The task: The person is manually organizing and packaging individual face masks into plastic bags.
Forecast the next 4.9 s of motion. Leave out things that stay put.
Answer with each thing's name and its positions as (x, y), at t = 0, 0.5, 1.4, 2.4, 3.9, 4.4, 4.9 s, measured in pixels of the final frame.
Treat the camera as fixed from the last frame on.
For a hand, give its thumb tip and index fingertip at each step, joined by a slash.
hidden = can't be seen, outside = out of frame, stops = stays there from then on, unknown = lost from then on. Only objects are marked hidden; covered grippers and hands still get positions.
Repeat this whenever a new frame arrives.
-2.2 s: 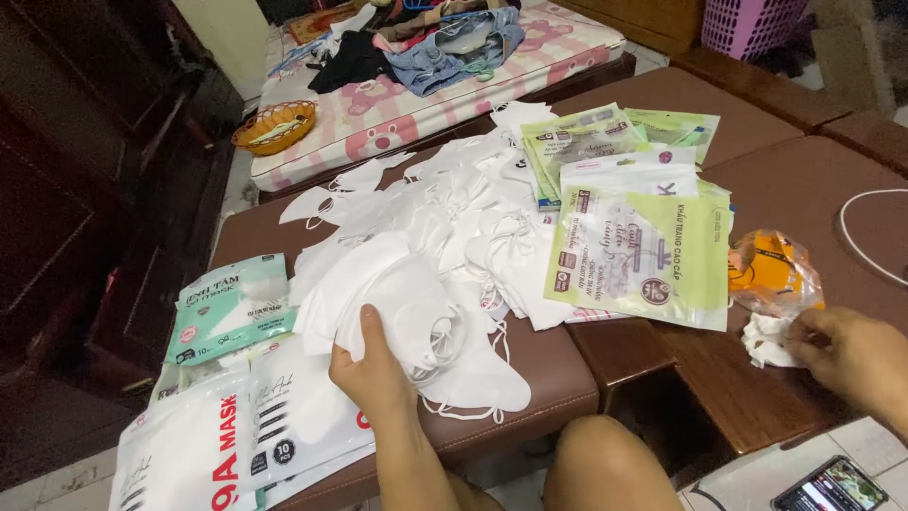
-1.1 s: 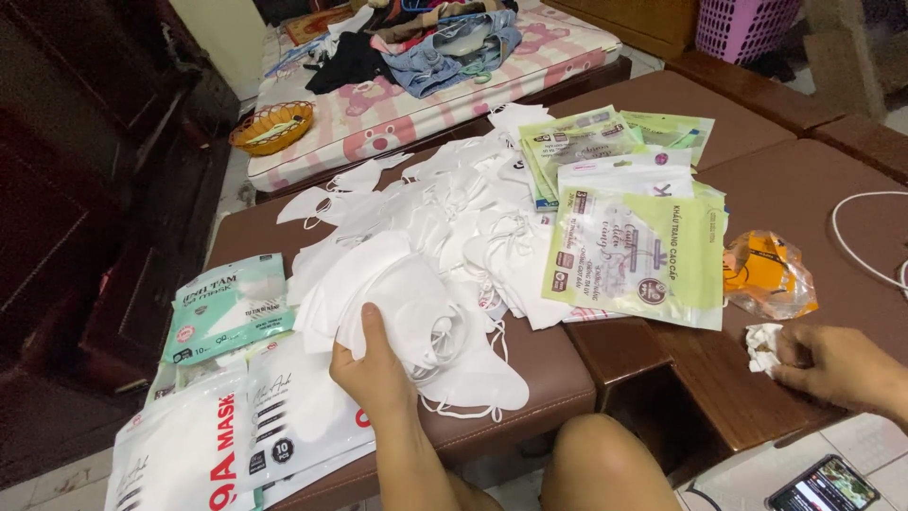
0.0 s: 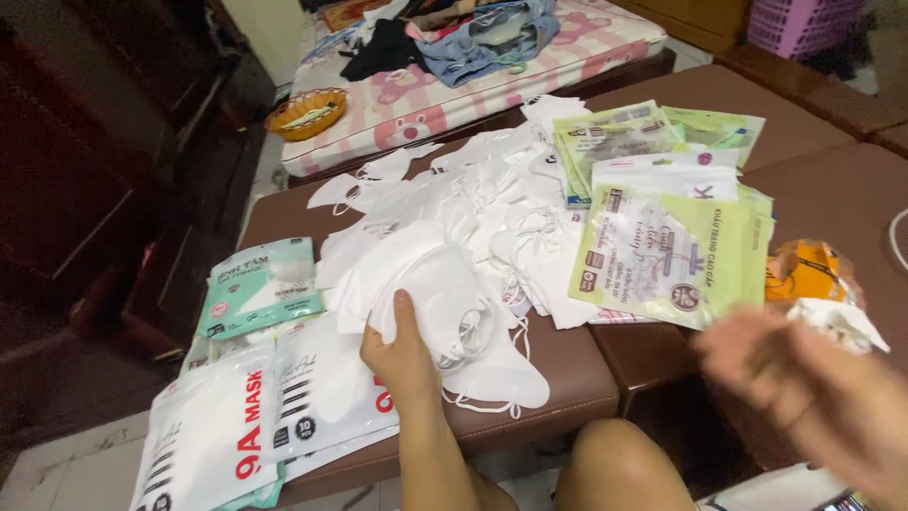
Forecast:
stack of white face masks: (421, 294) (403, 304) (393, 303) (423, 291) (400, 303) (440, 310) (419, 308)
single white face mask: (499, 375) (499, 375) (493, 373) (464, 316) (496, 306) (480, 320) (436, 306)
left hand: (399, 299)/(398, 293) (390, 300)/(381, 297) (374, 301)/(375, 297) (427, 306)/(421, 305) (386, 302)/(377, 299) (421, 302)/(414, 293) (393, 300)/(387, 293)

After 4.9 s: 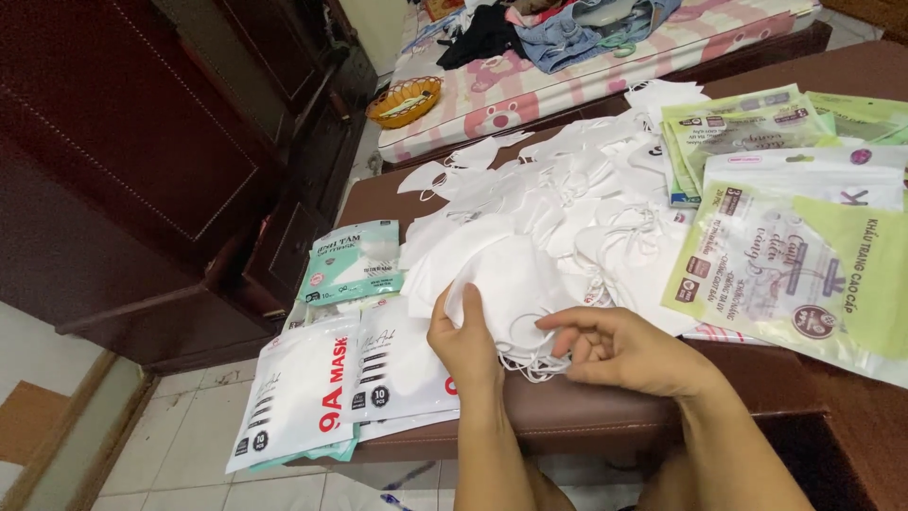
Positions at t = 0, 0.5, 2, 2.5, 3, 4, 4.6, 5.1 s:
stack of white face masks: (497, 295) (514, 304) (556, 328) (557, 311) (553, 314) (541, 297) (512, 273) (508, 269)
single white face mask: (514, 295) (538, 312) hidden hidden hidden hidden hidden hidden
left hand: (472, 285)/(466, 277) (487, 285)/(486, 279) (485, 287)/(490, 265) (501, 287)/(503, 263) (506, 300)/(494, 261) (547, 346)/(514, 250) (481, 279)/(470, 263) (486, 280)/(491, 255)
right hand: (573, 381)/(546, 327) (564, 324)/(576, 283) (575, 333)/(579, 303) (574, 361)/(591, 291) (576, 341)/(572, 289) (574, 319)/(569, 289) (607, 271)/(595, 240) (580, 278)/(561, 261)

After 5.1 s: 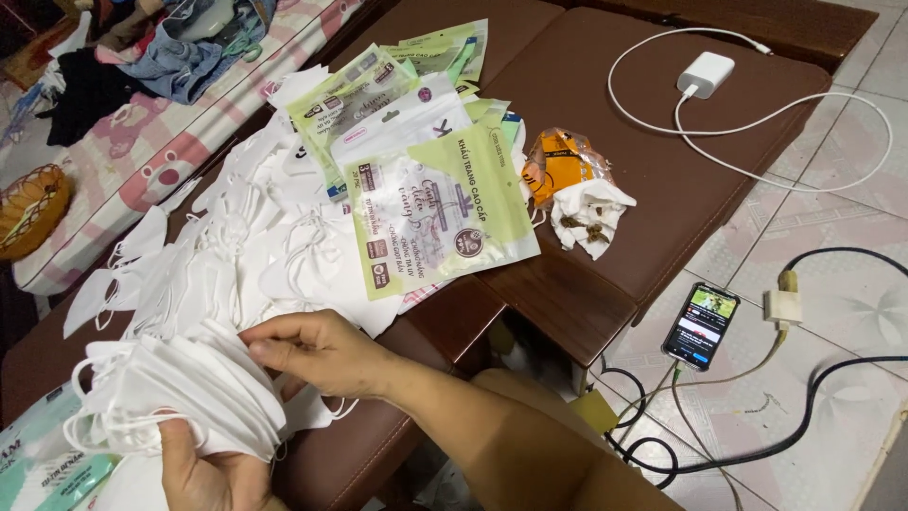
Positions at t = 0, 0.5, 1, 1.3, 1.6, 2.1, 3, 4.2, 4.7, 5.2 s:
stack of white face masks: (184, 393) (194, 386) (233, 393) (237, 393) (251, 387) (245, 392) (247, 389) (239, 391) (242, 394) (204, 378)
left hand: (172, 419)/(175, 377) (175, 403)/(183, 356) (188, 420)/(206, 385) (204, 410)/(233, 372) (209, 406)/(237, 366) (214, 405)/(238, 368) (207, 406)/(227, 370) (199, 409)/(219, 372) (204, 411)/(226, 375) (181, 404)/(192, 361)
right hand: (259, 356)/(241, 345) (265, 361)/(245, 345) (279, 371)/(254, 307) (285, 377)/(265, 357) (287, 376)/(270, 342) (282, 391)/(265, 360) (281, 376)/(261, 358) (278, 399)/(254, 355) (267, 406)/(243, 373) (269, 384)/(225, 320)

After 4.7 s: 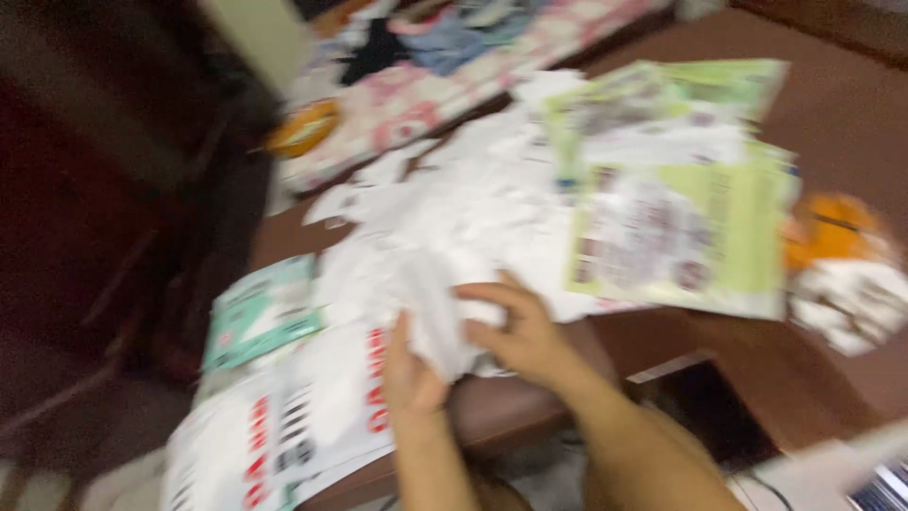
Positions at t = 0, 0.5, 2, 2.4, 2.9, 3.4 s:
stack of white face masks: (437, 312) (429, 286) (445, 295) (437, 289) (433, 304) (466, 323)
left hand: (398, 314)/(415, 295) (399, 299)/(412, 271) (441, 331)/(409, 292) (437, 335)/(425, 304) (415, 306)/(395, 297) (607, 308)/(596, 272)
right hand: (469, 327)/(460, 294) (480, 310)/(473, 246) (482, 338)/(491, 241) (477, 323)/(491, 247) (474, 315)/(467, 283) (531, 309)/(499, 283)

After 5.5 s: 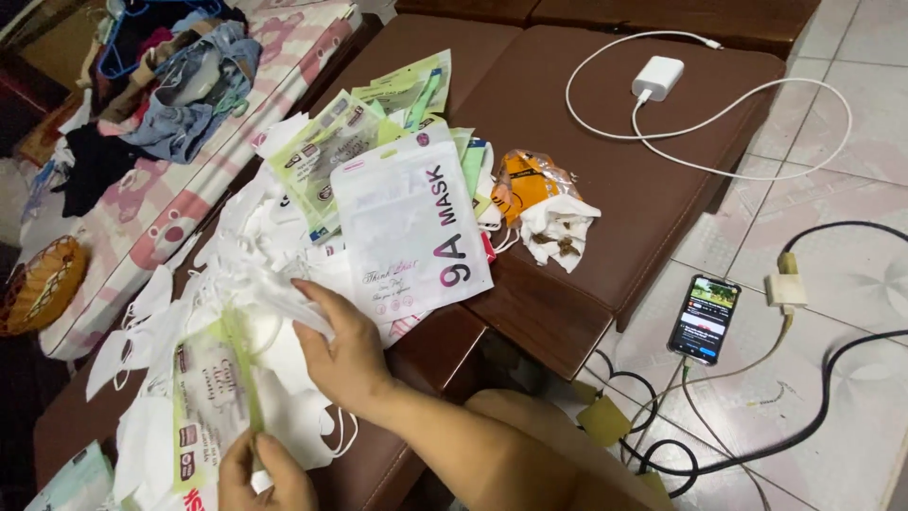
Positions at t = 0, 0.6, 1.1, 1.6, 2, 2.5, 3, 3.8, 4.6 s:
stack of white face masks: (277, 295) (250, 350) (282, 450) (277, 446) (313, 392) (307, 394) (310, 376) (313, 380) (333, 403)
light green plastic mask bag: (216, 400) (206, 430) (219, 418) (231, 405) (242, 395) (254, 397) (250, 393) (263, 390) (252, 386)
left hand: (265, 445)/(257, 436) (273, 419)/(283, 424) unknown
right hand: (304, 330)/(301, 281) (289, 347)/(285, 308) (301, 436)/(272, 413) (314, 407)/(288, 366) (327, 373)/(309, 329) (304, 387)/(290, 351) (302, 368)/(303, 326) (313, 372)/(307, 338) (336, 375)/(331, 342)

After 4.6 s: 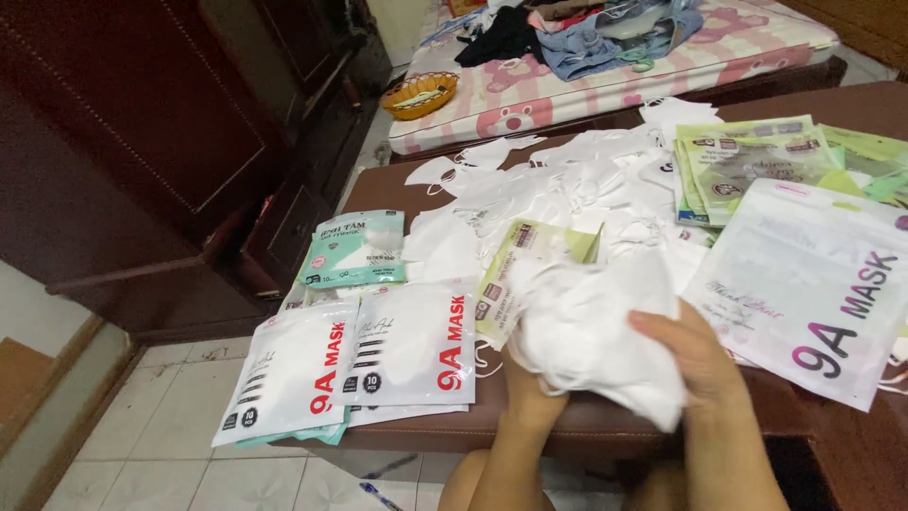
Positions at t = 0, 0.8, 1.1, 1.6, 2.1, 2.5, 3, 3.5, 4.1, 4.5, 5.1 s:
stack of white face masks: (603, 338) (601, 317) (598, 324) (622, 313) (591, 315) (576, 327) (589, 328) (596, 315) (554, 265) (563, 230) (552, 258)
light green plastic mask bag: (528, 270) (532, 267) (530, 272) (552, 252) (532, 266) (534, 258) (576, 239) (574, 209) (564, 269) (567, 233) (555, 268)
left hand: (552, 318)/(552, 307) (551, 315)/(553, 309) (554, 322)/(557, 312) (572, 331)/(575, 320) (563, 333)/(560, 322) (537, 316)/(536, 284) (565, 316)/(572, 290) (544, 325)/(548, 304) (608, 376)/(611, 369) (538, 347)/(538, 338) (581, 321)/(569, 298)
right hand: (640, 323)/(634, 294) (614, 318)/(621, 283) (599, 327)/(598, 299) (618, 305)/(627, 283) (583, 313)/(593, 288) (580, 333)/(588, 294) (597, 317)/(590, 316) (616, 295)/(616, 279) (621, 283)/(624, 265) (635, 292)/(632, 277) (624, 297)/(615, 288)

